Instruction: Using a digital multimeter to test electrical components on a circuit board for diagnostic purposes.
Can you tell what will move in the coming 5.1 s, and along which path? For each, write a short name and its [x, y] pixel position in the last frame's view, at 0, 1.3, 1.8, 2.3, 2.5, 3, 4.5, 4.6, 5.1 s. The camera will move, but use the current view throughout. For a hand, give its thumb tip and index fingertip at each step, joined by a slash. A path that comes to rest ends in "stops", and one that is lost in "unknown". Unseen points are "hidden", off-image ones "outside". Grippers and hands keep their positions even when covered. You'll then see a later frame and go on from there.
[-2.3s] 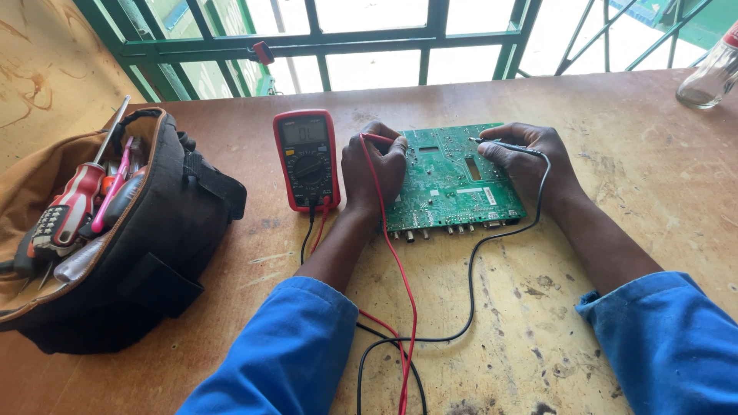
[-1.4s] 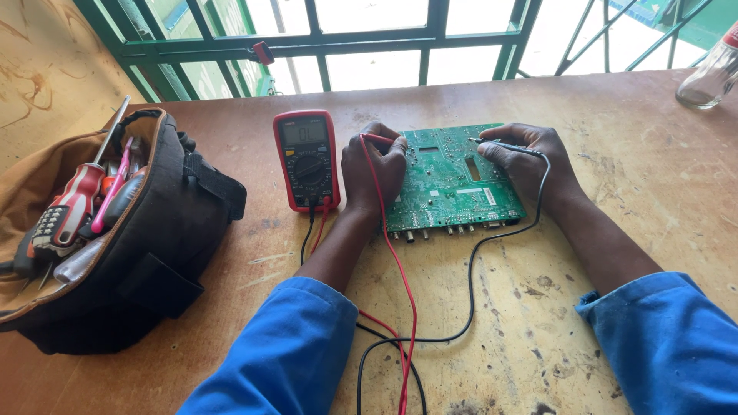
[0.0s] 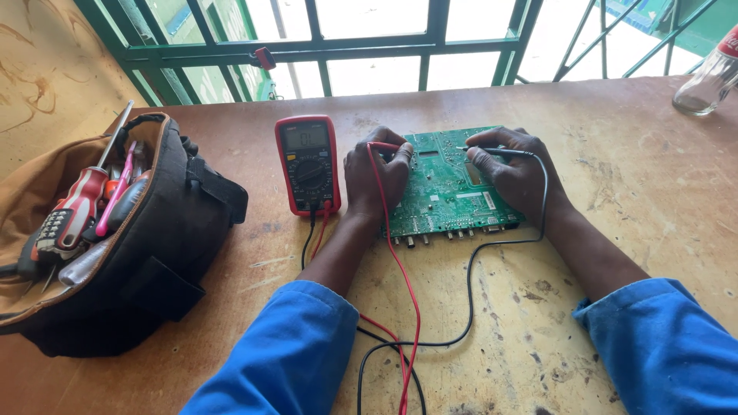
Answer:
black multimeter probe: [499, 151] [487, 157] [485, 158] [485, 158] [485, 157] [485, 157] [485, 159] [486, 158] [492, 150]
right hand: [472, 149]/[465, 142] [459, 163]/[450, 150] [460, 163]/[451, 151] [461, 164]/[452, 150] [460, 164]/[452, 150] [459, 164]/[451, 150] [459, 163]/[451, 151] [460, 162]/[453, 148] [465, 148]/[457, 139]

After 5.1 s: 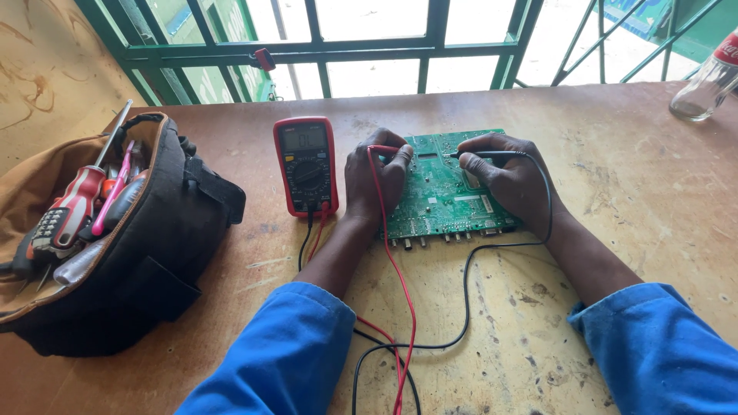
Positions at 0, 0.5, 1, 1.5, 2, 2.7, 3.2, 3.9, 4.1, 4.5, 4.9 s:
right hand: [463, 152]/[455, 143] [464, 152]/[454, 145] [459, 155]/[451, 152] [483, 136]/[471, 140] [464, 162]/[461, 153] [467, 163]/[463, 157] [466, 164]/[463, 159] [461, 168]/[462, 159] stops

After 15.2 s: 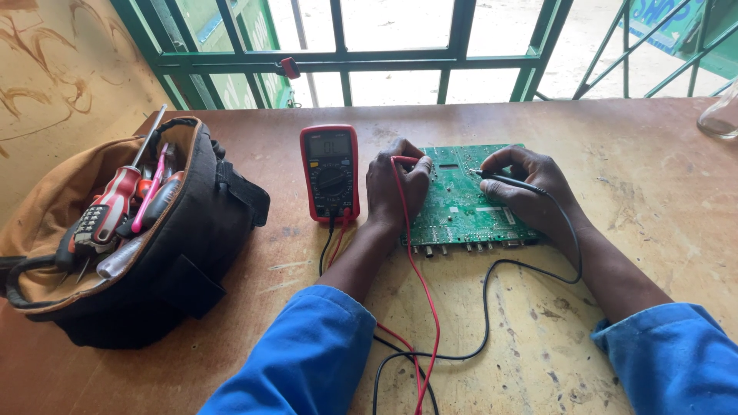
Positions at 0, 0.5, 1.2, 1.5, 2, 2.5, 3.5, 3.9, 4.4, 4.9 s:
red multimeter probe: [408, 160] [407, 162] [406, 177] [406, 182] [410, 166] [410, 162] [407, 159] stops
left hand: [427, 162]/[426, 162] [427, 162]/[425, 162] [426, 176]/[424, 176] [426, 179]/[424, 179] [429, 162]/[428, 163] stops
right hand: [483, 190]/[482, 170] [480, 187]/[478, 170] [480, 192]/[476, 179] [480, 193]/[475, 185] [483, 173]/[476, 165] [484, 171]/[478, 162] [483, 168]/[479, 160] [488, 168]/[482, 162] [465, 198]/[468, 204] [465, 197]/[470, 208]

